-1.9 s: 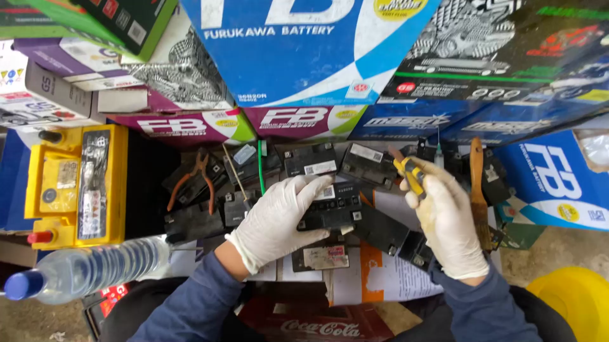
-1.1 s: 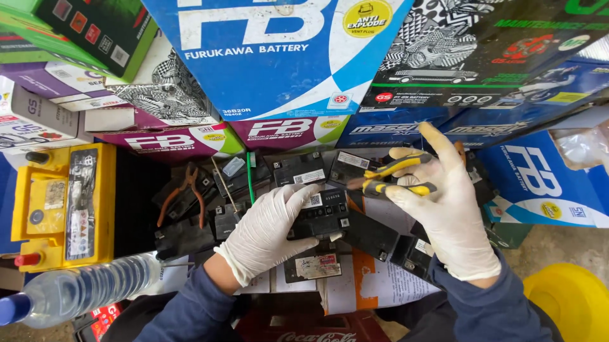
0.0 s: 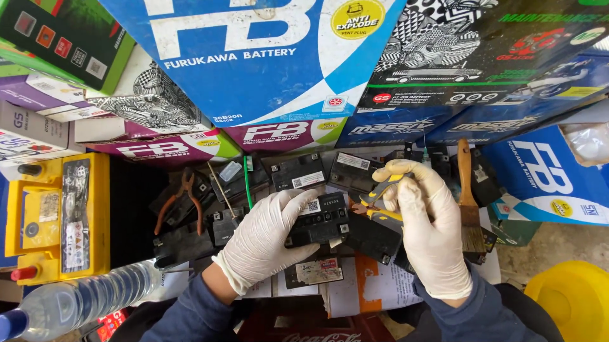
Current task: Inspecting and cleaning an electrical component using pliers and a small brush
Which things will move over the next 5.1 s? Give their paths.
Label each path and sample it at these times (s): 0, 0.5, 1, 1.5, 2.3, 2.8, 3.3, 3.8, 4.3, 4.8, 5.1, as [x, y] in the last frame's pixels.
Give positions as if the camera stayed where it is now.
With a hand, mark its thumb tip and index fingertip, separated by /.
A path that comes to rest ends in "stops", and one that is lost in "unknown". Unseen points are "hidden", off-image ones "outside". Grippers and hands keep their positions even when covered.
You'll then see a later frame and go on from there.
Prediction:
yellow and grey cutting pliers: [381, 199] [367, 204] [363, 207] [361, 208] [353, 197] [358, 207] [360, 203] [372, 198] [374, 196] [368, 200] [365, 200]
left hand: [316, 246]/[319, 192] [316, 246]/[316, 192] [315, 247]/[315, 193] [316, 247]/[314, 192] [316, 248]/[315, 192] [318, 247]/[315, 192] [331, 249]/[324, 194] [343, 240]/[336, 216] [341, 232]/[338, 213] [332, 212]/[327, 214] [318, 207]/[310, 212]
right hand: [403, 185]/[389, 172] [375, 198]/[367, 179] [360, 205]/[357, 189] [349, 206]/[339, 192] [349, 190]/[334, 171] [359, 203]/[353, 184] [366, 197]/[358, 180] [388, 182]/[374, 169] [396, 174]/[381, 169] [393, 180]/[375, 173] [394, 178]/[376, 171]

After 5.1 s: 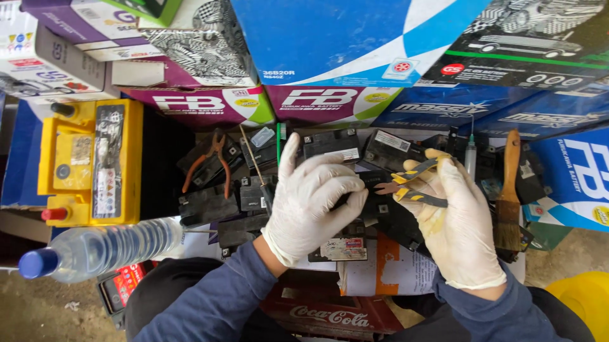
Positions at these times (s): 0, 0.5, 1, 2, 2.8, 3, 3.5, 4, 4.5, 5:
yellow and grey cutting pliers: [409, 183] [407, 184] [399, 185] [398, 183] [398, 185] [397, 190] [392, 191] [404, 191] [405, 187] [404, 185]
left hand: [364, 184]/[357, 188] [224, 167]/[218, 169] [211, 202]/[208, 204] [211, 199]/[208, 192] [365, 220]/[357, 178] [363, 216]/[358, 181] [365, 219]/[356, 192] [365, 218]/[361, 191] [364, 216]/[365, 191] [364, 211]/[368, 190]
right hand: [447, 163]/[426, 154] [444, 163]/[428, 153] [433, 164]/[419, 155] [434, 163]/[420, 152] [421, 174]/[411, 156] [411, 185]/[400, 166] [406, 183]/[395, 165] [429, 182]/[418, 161] [435, 174]/[423, 157] [443, 165]/[423, 155]

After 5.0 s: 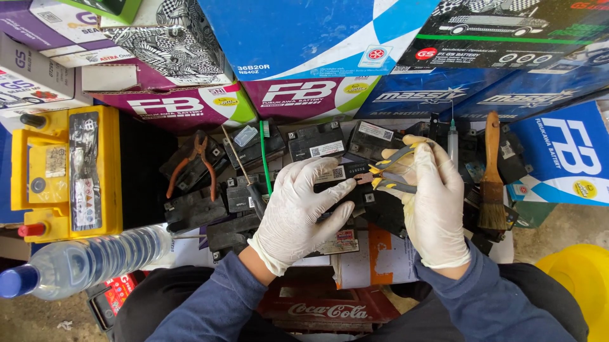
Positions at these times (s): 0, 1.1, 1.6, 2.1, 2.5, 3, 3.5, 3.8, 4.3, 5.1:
left hand: [350, 202]/[353, 181] [349, 199]/[350, 181] [344, 196]/[341, 173] [348, 197]/[350, 182] [351, 197]/[351, 183] [353, 184]/[352, 179] [350, 183]/[350, 178] [338, 189]/[343, 174] [347, 193]/[351, 181] [349, 198]/[349, 181]
right hand: [425, 151]/[405, 142] [424, 160]/[407, 148] [427, 157]/[411, 143] [415, 165]/[401, 149] [423, 159]/[406, 148] [424, 156]/[406, 147] [426, 154]/[407, 145] [430, 159]/[413, 144] [416, 166]/[403, 149] [410, 171]/[401, 152]

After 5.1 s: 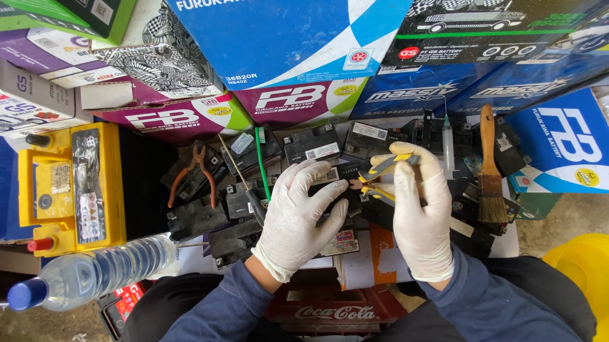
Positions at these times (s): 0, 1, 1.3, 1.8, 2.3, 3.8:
yellow and grey cutting pliers: [381, 179] [381, 183] [382, 186] [380, 189] [380, 186] [351, 195]
left hand: [344, 198]/[343, 182] [343, 198]/[341, 179] [343, 197]/[342, 179] [343, 193]/[342, 182] [340, 186]/[335, 185] [216, 199]/[217, 193]
right hand: [402, 168]/[392, 150] [380, 196]/[390, 162] [379, 199]/[393, 167] [376, 199]/[397, 170] [383, 198]/[401, 167] [357, 205]/[369, 179]

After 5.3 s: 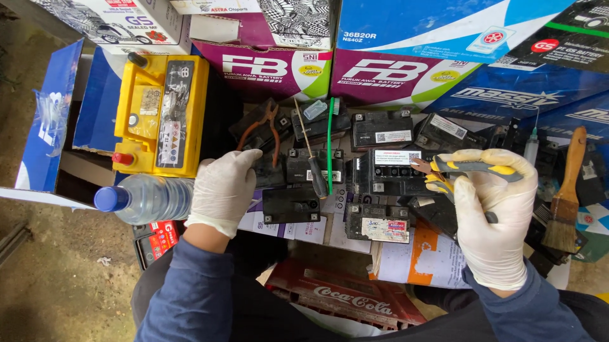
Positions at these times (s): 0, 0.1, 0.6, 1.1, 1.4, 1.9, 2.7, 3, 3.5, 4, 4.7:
yellow and grey cutting pliers: [453, 176] [455, 177] [469, 173] [458, 171] [458, 173] [458, 176] [460, 182] [459, 179] stops
left hand: [246, 171]/[259, 153] [247, 169]/[258, 151] [381, 190]/[371, 145] [413, 197]/[413, 153] [412, 197]/[414, 169] [410, 197]/[413, 168] [407, 197]/[411, 171] [409, 196]/[414, 174] [409, 191]/[413, 167] [405, 181]/[412, 169] [421, 175]/[415, 170]
right hand: [462, 182]/[489, 161] [467, 181]/[492, 161] [504, 161]/[496, 141] [478, 164]/[471, 145] [480, 164]/[476, 148] [491, 167]/[487, 153] [479, 180]/[485, 163] [477, 180]/[485, 163] [482, 174]/[487, 160] [474, 172]/[485, 156] [487, 170]/[484, 153]

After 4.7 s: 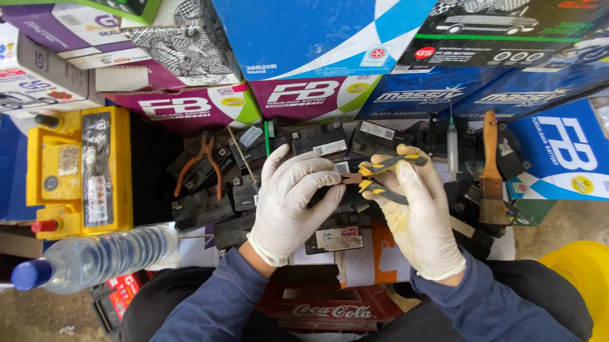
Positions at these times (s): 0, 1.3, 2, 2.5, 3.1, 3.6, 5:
yellow and grey cutting pliers: [381, 178] [381, 174] [384, 173] [375, 177] [366, 180] [370, 179] [366, 186]
left hand: [347, 185]/[339, 181] [194, 216]/[188, 220] [198, 218]/[192, 201] [318, 215]/[300, 173] [328, 202]/[328, 182] [322, 200]/[329, 181] [325, 203]/[322, 175]
right hand: [404, 168]/[400, 153] [403, 160]/[400, 146] [407, 159]/[404, 145] [396, 164]/[393, 146] [370, 181]/[372, 160] [389, 169]/[390, 156] [371, 195]/[388, 173]

